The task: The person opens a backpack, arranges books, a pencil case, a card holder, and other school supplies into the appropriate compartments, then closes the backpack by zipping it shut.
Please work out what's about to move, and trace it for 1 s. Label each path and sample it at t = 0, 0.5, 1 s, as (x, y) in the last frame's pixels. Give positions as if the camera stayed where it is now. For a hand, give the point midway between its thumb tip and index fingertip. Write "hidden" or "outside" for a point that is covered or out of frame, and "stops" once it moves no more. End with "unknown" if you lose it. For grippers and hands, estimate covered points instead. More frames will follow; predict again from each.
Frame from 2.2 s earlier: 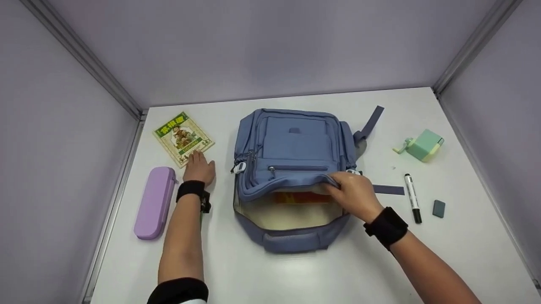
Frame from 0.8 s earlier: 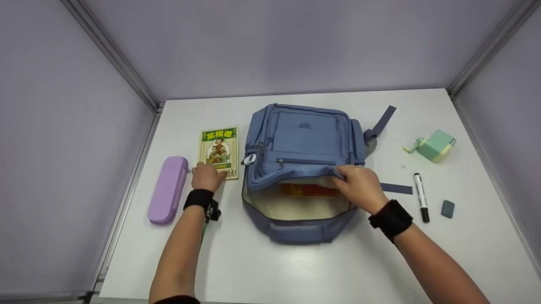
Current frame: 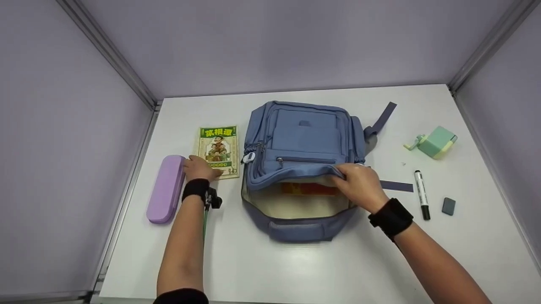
green and cream illustrated book: (217, 152) (218, 153) (207, 160)
left hand: (208, 162) (207, 166) (194, 172)
right hand: (338, 178) (338, 179) (332, 163)

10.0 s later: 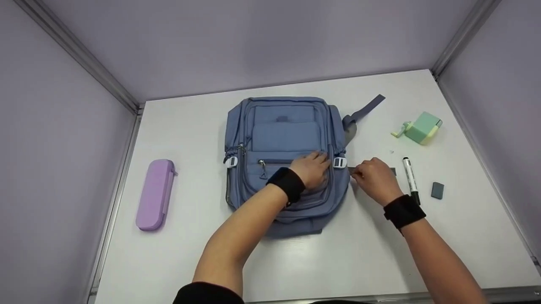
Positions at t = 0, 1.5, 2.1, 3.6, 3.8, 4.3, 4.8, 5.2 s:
left hand: (329, 166) (329, 189) (329, 188) (301, 204) stops
right hand: (353, 173) (352, 185) (350, 195) (336, 208) (336, 209) (321, 215) (311, 219) (301, 221)

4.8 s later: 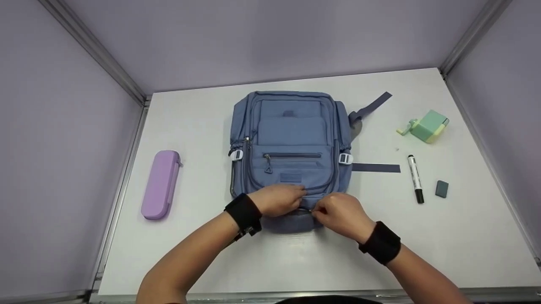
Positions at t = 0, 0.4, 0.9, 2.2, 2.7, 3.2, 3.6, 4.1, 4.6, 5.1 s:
left hand: (305, 194) (306, 195) (286, 199) (280, 198) (273, 221) (281, 219) (277, 219) (276, 220) (270, 219) (257, 218)
right hand: (314, 212) (304, 214) (302, 213) (284, 216) (282, 220) (281, 228) (284, 207) stops

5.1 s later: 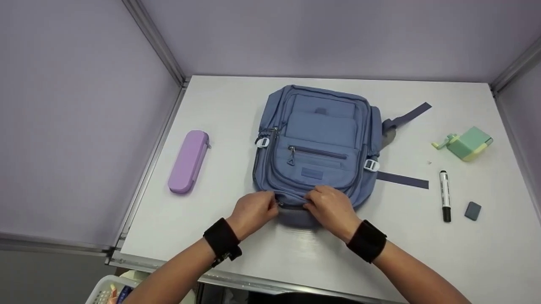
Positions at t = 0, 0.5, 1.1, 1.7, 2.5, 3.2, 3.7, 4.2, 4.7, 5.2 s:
left hand: (273, 207) (276, 204) (277, 205) (263, 198) (254, 190) (251, 183) (250, 176) (250, 164) (251, 154) (253, 147)
right hand: (305, 201) (296, 200) (290, 200) (292, 200) (284, 199) (280, 192) stops

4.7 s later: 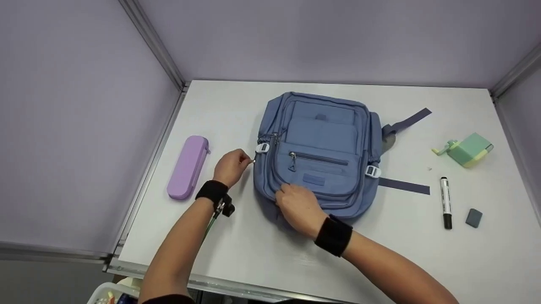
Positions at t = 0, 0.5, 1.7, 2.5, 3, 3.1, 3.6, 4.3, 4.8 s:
left hand: (251, 159) (253, 152) (256, 144) (255, 143) (270, 138) stops
right hand: (281, 198) (280, 199) (281, 201) (279, 205) (292, 189) (298, 180) (290, 153) (282, 144) (282, 145)

